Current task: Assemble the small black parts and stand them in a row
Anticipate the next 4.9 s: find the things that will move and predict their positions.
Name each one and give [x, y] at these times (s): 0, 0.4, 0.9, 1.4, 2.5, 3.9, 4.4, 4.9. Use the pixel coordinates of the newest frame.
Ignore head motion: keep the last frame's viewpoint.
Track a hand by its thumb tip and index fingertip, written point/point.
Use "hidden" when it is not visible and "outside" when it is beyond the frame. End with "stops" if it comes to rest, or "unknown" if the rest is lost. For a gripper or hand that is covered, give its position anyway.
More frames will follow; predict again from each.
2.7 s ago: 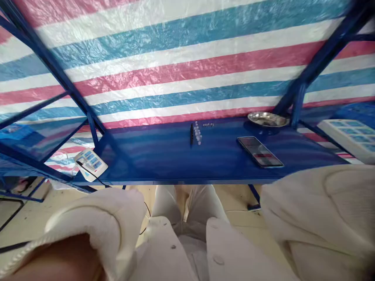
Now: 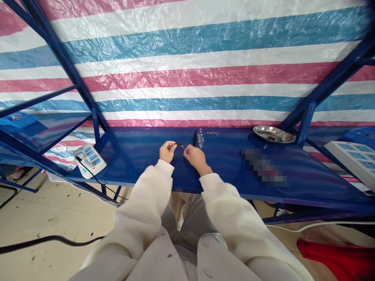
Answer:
black applicator cap: [172, 146] [172, 147] [176, 151] [175, 150] [155, 136] [153, 140] stops
clear small tube: [186, 149] [187, 148] [185, 147] [185, 148] hidden [154, 145] stops
black applicator cap: hidden hidden hidden hidden hidden [195, 141] [195, 140] [175, 145]
left hand: [175, 145]/[175, 144] [177, 145]/[177, 143] [181, 148]/[184, 145] [181, 147]/[181, 145] [158, 139]/[157, 140] [191, 156]/[194, 143] [192, 149]/[196, 143] [180, 145]/[179, 145]
right hand: [186, 152]/[186, 152] [188, 152]/[188, 151] [189, 151]/[189, 150] [187, 150]/[186, 150] [183, 152]/[181, 152] [209, 144]/[208, 141] [201, 149]/[204, 148] [200, 148]/[202, 148]

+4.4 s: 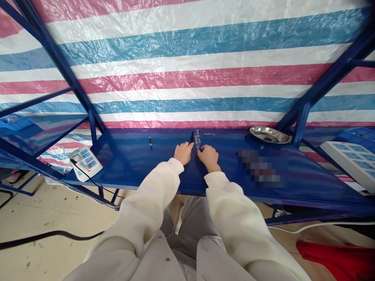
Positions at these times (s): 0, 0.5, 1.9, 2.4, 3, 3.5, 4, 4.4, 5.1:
black applicator cap: [192, 141] [172, 147] [169, 148] [171, 151] [173, 148] [163, 134] [154, 140] stops
clear small tube: [198, 147] [198, 147] [184, 148] [182, 149] [182, 149] [165, 139] [154, 145] stops
left hand: [189, 150]/[193, 144] [177, 146]/[176, 146] [175, 146]/[174, 145] [177, 150]/[178, 147] [178, 148]/[180, 146] [163, 134]/[164, 135] [153, 138]/[154, 139] stops
right hand: [199, 150]/[201, 149] [197, 149]/[199, 149] [187, 151]/[187, 151] [186, 151]/[185, 151] [184, 151]/[184, 152] [180, 149]/[179, 147] stops

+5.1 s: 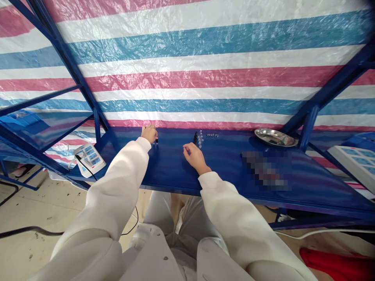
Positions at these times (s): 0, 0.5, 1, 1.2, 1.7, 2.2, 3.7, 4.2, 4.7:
black applicator cap: hidden hidden [195, 139] [195, 139] [175, 146] [171, 146] [177, 149] [178, 150] [176, 139]
clear small tube: hidden hidden [200, 144] [200, 144] [200, 145] [200, 145] [186, 148] [185, 150] [178, 144]
left hand: [157, 137]/[157, 138] [183, 144]/[186, 137] [191, 149]/[197, 139] [192, 146]/[194, 142] [179, 145]/[179, 144] [178, 143]/[178, 143] [182, 148]/[183, 144] [182, 150]/[182, 148] [174, 138]/[175, 139]
right hand: [186, 149]/[182, 148] [199, 143]/[198, 141] [201, 150]/[204, 147] [201, 149]/[203, 148] [200, 148]/[201, 148] [199, 148]/[200, 148] [189, 149]/[188, 150] [187, 151]/[187, 152] [184, 150]/[183, 151]

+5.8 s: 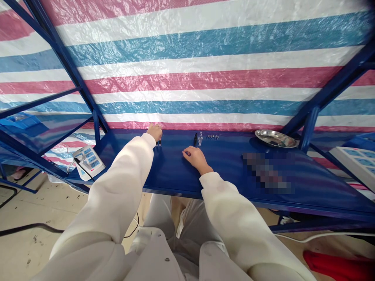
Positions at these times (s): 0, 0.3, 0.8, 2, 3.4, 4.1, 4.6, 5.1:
black applicator cap: hidden hidden hidden [192, 142] [169, 147] [169, 147] [173, 148] [173, 151]
clear small tube: hidden hidden hidden [200, 142] [185, 145] [186, 143] [184, 147] [184, 148]
left hand: [159, 139]/[160, 139] [159, 139]/[159, 139] [178, 140]/[181, 136] [191, 144]/[191, 143] [176, 146]/[172, 145] [177, 146]/[173, 145] [180, 148]/[177, 146] [181, 149]/[179, 148]
right hand: [184, 152]/[183, 154] [184, 152]/[184, 154] [195, 148]/[194, 151] [194, 149]/[197, 144] [191, 145]/[189, 144] [192, 143]/[191, 144] [189, 145]/[189, 145] [190, 145]/[187, 146]

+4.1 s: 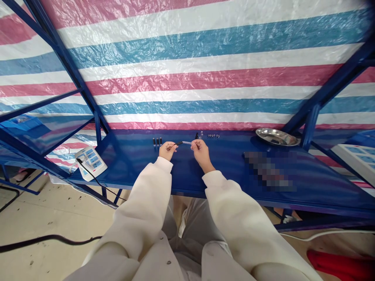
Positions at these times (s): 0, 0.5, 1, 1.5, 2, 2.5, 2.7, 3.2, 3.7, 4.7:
black applicator cap: [171, 147] [175, 148] [175, 150] [177, 149] [177, 135] [166, 140] stops
clear small tube: [187, 143] [185, 146] [185, 148] [187, 148] [180, 139] [166, 144] stops
left hand: [178, 145]/[174, 145] [181, 147]/[178, 146] [183, 148]/[180, 147] [183, 149]/[183, 148] [176, 135]/[177, 136] [163, 136]/[165, 138] [162, 136]/[164, 138] [162, 137]/[163, 138] [162, 137]/[164, 138] [191, 147]/[196, 135]
right hand: [193, 143]/[192, 144] [190, 145]/[190, 145] [191, 145]/[188, 145] [192, 146]/[188, 145] [192, 146]/[188, 144] [191, 147]/[186, 145] [190, 147]/[186, 145] [191, 147]/[186, 145] [191, 147]/[186, 145] [199, 150]/[200, 143]

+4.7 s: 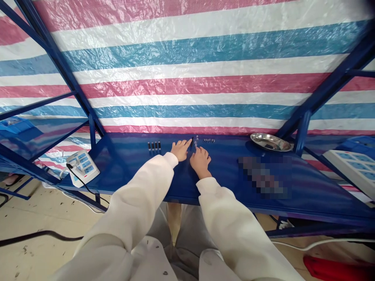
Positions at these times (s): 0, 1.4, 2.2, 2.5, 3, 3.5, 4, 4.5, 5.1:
black applicator cap: [192, 143] [172, 153] [172, 152] [170, 151] [169, 152] [172, 154] [172, 154] [172, 154] [168, 140]
clear small tube: [196, 144] [196, 144] [190, 143] [185, 146] [184, 146] [181, 150] [181, 150] [181, 150] [168, 145]
left hand: [186, 152]/[192, 140] [177, 152]/[176, 152] [176, 152]/[175, 152] [175, 150]/[174, 151] [174, 150]/[172, 150] [177, 152]/[177, 150] [177, 152]/[177, 151] [177, 152]/[177, 151] [171, 139]/[168, 138]
right hand: [195, 154]/[195, 147] [191, 147]/[193, 144] [189, 150]/[187, 149] [190, 144]/[189, 144] [190, 144]/[189, 146] [188, 145]/[185, 146] [186, 155]/[182, 146] stops

